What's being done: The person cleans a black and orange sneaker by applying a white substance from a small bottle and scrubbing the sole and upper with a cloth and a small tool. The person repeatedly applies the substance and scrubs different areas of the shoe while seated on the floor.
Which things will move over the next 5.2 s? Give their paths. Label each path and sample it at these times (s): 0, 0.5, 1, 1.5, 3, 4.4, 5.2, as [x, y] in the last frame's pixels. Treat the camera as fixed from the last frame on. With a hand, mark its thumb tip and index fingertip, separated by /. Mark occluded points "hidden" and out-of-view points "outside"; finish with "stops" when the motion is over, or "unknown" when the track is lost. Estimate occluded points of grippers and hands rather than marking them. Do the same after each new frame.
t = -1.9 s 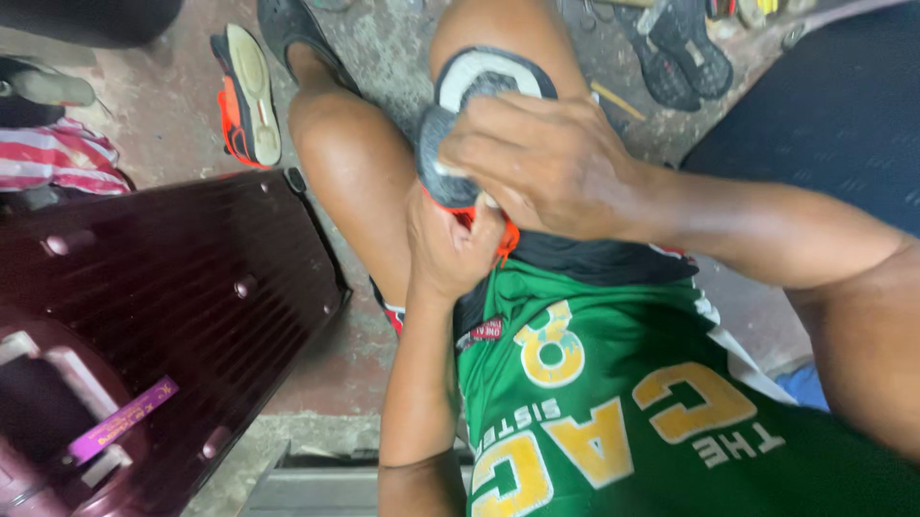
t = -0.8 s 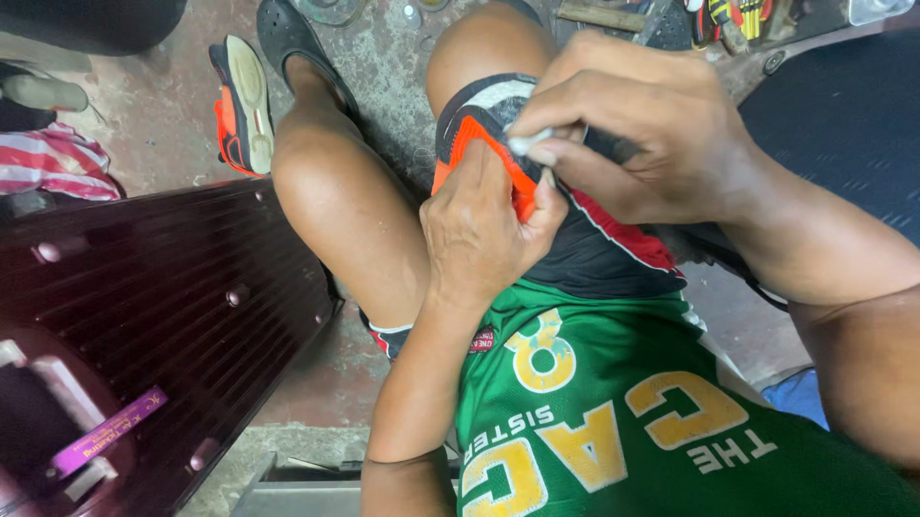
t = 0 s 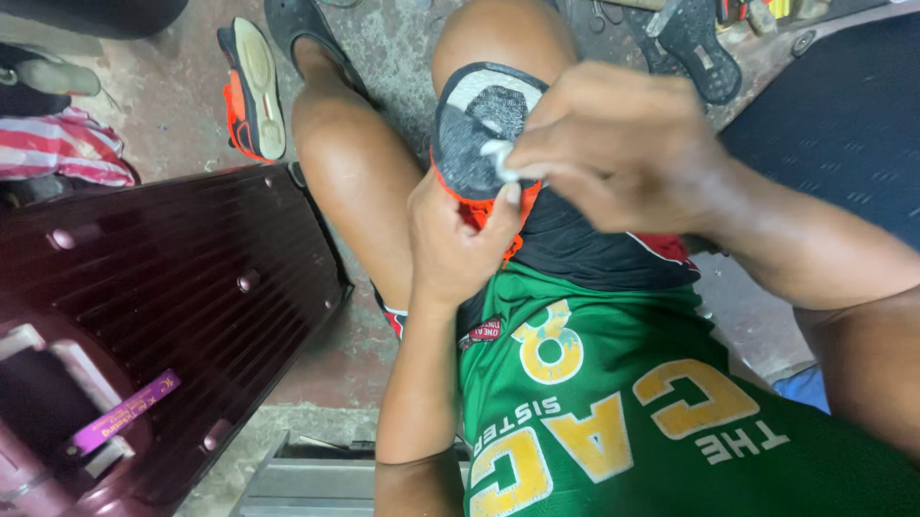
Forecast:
black and orange sneaker: [483, 141] [470, 122] [492, 136] [480, 130] [467, 123] [465, 87] [493, 78]
small white cloth wad: [499, 157] [460, 169] [462, 178] [464, 185] [507, 125] [438, 140] [486, 193]
left hand: [516, 193]/[506, 161] [440, 177]/[474, 155] [441, 173]/[495, 143] [479, 198]/[488, 167] [511, 211]/[499, 164] [493, 195]/[446, 124] [502, 196]/[431, 92]
right hand: [530, 175]/[508, 170] [501, 180]/[473, 160] [509, 204]/[489, 191] [500, 192]/[481, 168] [535, 121]/[531, 118] [492, 168]/[467, 147] [506, 193]/[493, 181]

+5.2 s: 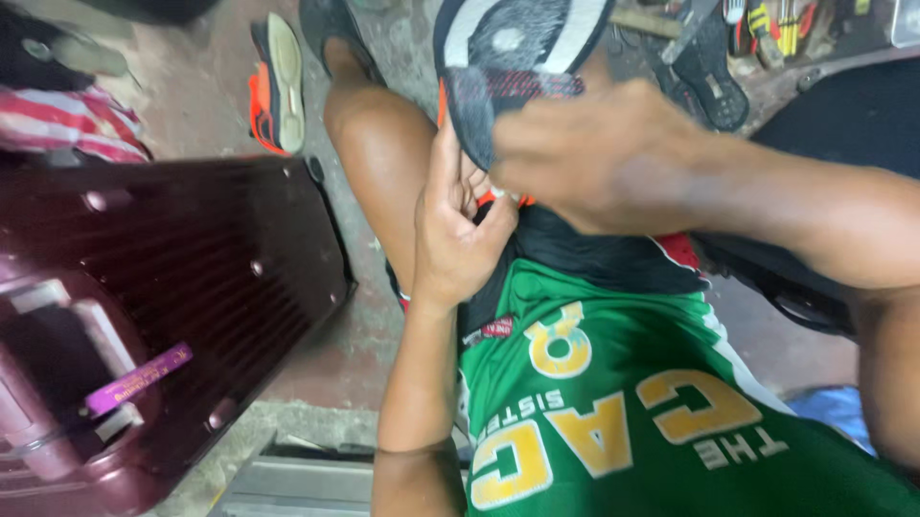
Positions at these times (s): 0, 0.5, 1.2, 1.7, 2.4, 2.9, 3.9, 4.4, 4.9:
black and orange sneaker: [503, 83] [474, 100] [495, 85] [479, 106] [472, 98] [477, 101] [480, 125] [491, 133] [483, 137]
small white cloth wad: [497, 190] [479, 156] [491, 170] [500, 180] [439, 123] [461, 137] [499, 147] [487, 108] hidden
left hand: [511, 195]/[444, 97] [472, 179]/[452, 125] [508, 198]/[447, 104] [462, 158]/[455, 127] [505, 181]/[471, 121] [514, 186]/[485, 129] [464, 159]/[460, 151] [473, 159]/[475, 186] [530, 171]/[506, 197]
right hand: [516, 190]/[504, 178] [504, 168]/[500, 151] [509, 181]/[502, 161] [517, 177]/[513, 169] [479, 149]/[458, 126] [501, 152]/[477, 138] [508, 153]/[507, 138] [512, 117]/[505, 112] [489, 118]/[457, 95]

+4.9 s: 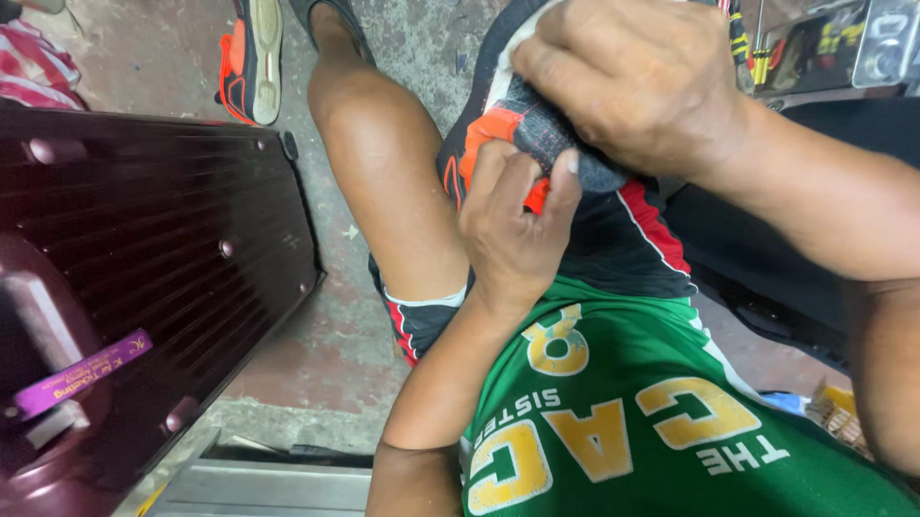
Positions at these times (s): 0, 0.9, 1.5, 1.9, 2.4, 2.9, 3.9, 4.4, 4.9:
black and orange sneaker: [525, 115] [557, 111] [542, 132] [520, 115] [536, 86] [521, 99] [578, 155] [565, 185] [551, 163]
small white cloth wad: hidden hidden [522, 129] [515, 135] [652, 79] [730, 47] [759, 60] [757, 64] [754, 69]
left hand: [570, 158]/[540, 182] [573, 155]/[541, 180] [575, 162]/[537, 178] [579, 170]/[529, 181] [570, 178]/[538, 144] [500, 155]/[499, 132] [539, 188]/[545, 180] [516, 190]/[519, 186] [515, 172]/[489, 170]
right hand: [549, 91]/[521, 59] [571, 44]/[552, 20] [575, 141]/[542, 123] [583, 144]/[551, 120] [617, 167]/[595, 153] [757, 36]/[741, 47] [746, 102]/[714, 54] [626, 165]/[623, 105] [746, 56]/[737, 42]

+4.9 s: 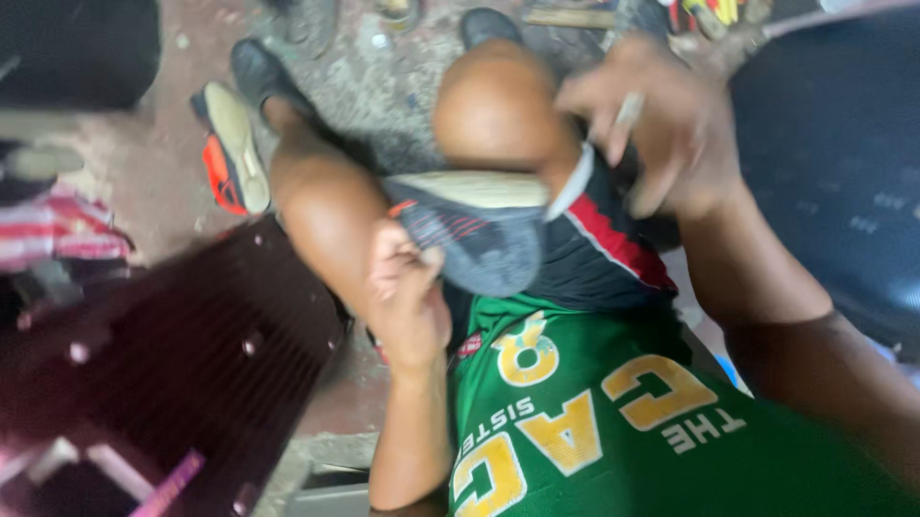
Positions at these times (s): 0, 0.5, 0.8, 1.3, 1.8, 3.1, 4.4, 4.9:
black and orange sneaker: [471, 230] [447, 210] [438, 216] [431, 212] [424, 220] [418, 240] stops
metal scissors: [634, 16] [634, 16] [630, 34] [624, 61] [618, 86] [563, 363] [638, 255] [722, 166]
wooden-handled hammer: [568, 17] [568, 17] [568, 17] [568, 17] [598, 42] [584, 98] stops
left hand: [436, 251]/[414, 255] [404, 236]/[397, 194] [398, 233]/[399, 209] [389, 234]/[393, 210] [372, 246]/[383, 213] [501, 370]/[487, 363] [569, 328]/[538, 333] [397, 270]/[401, 232]
right hand: [617, 102]/[610, 85] [605, 27]/[599, 24] [587, 24]/[605, 3] [584, 48]/[611, 39] [595, 74]/[596, 85] [654, 370]/[624, 369] [650, 264]/[608, 263] [726, 200]/[718, 146]

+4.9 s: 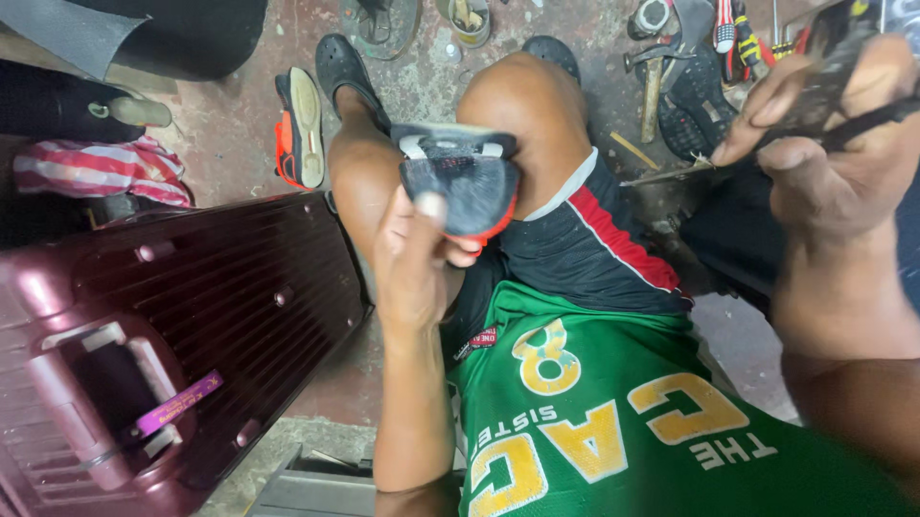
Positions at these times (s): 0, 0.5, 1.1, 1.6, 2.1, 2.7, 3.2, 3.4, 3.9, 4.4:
black and orange sneaker: [460, 180] [494, 157] [492, 155] [492, 150] stops
metal scissors: [783, 136] [629, 170] [528, 170] [523, 169] [520, 177] [522, 177] [523, 174] [508, 161] [504, 149] [502, 146]
left hand: [435, 210]/[445, 178] [512, 208]/[487, 147] [517, 213]/[508, 166] [517, 209]/[508, 161] [512, 209]/[503, 162] [511, 207]/[504, 163] [512, 206]/[506, 160] [489, 189]/[498, 149] [483, 187]/[498, 154] [482, 184]/[501, 157]
right hand: [788, 155]/[781, 116] [619, 201]/[628, 166] [518, 185]/[550, 154] [534, 188]/[549, 153] [532, 193]/[538, 158] [530, 192]/[542, 158] [527, 195]/[539, 158] [521, 185]/[539, 144] [503, 171]/[534, 129] [502, 175]/[527, 131]

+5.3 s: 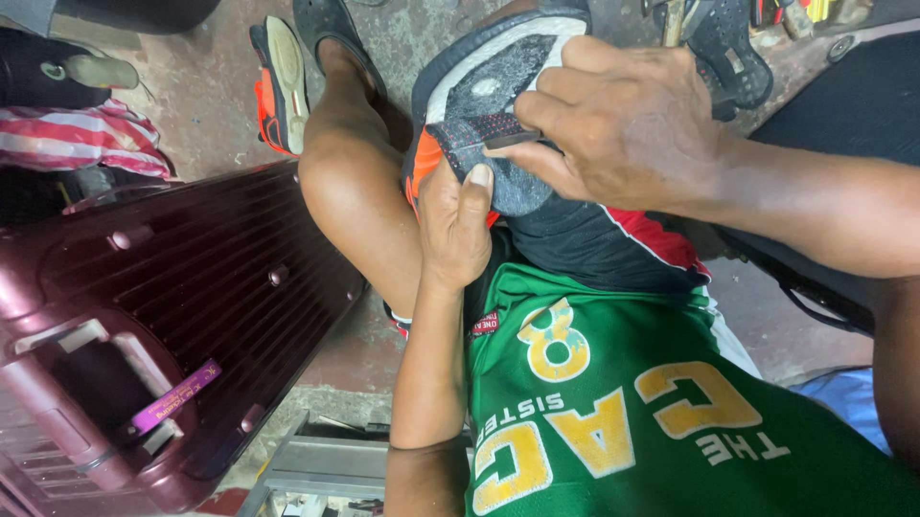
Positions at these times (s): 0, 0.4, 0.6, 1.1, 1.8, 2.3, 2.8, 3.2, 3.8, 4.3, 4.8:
metal scissors: [509, 139] [512, 137] [507, 132] [505, 138] [515, 148] [506, 143] [515, 153] [511, 152] [509, 138] [528, 155] [512, 165]
left hand: [479, 163]/[499, 128] [479, 165]/[499, 130] [480, 166]/[497, 133] [475, 168]/[495, 134] [475, 163]/[497, 138] [480, 172]/[499, 148] [484, 172]/[502, 149] [483, 174]/[502, 154] [486, 172]/[502, 145] [491, 168]/[502, 147] [428, 146]/[388, 96]
right hand: [511, 156]/[539, 109] [518, 163]/[530, 113] [514, 154]/[539, 111] [513, 158]/[532, 113] [515, 169]/[528, 122] [510, 161]/[530, 116] [522, 172]/[538, 130] [532, 177]/[543, 134] [528, 169]/[541, 125] [526, 177]/[542, 129] [536, 181]/[542, 139]

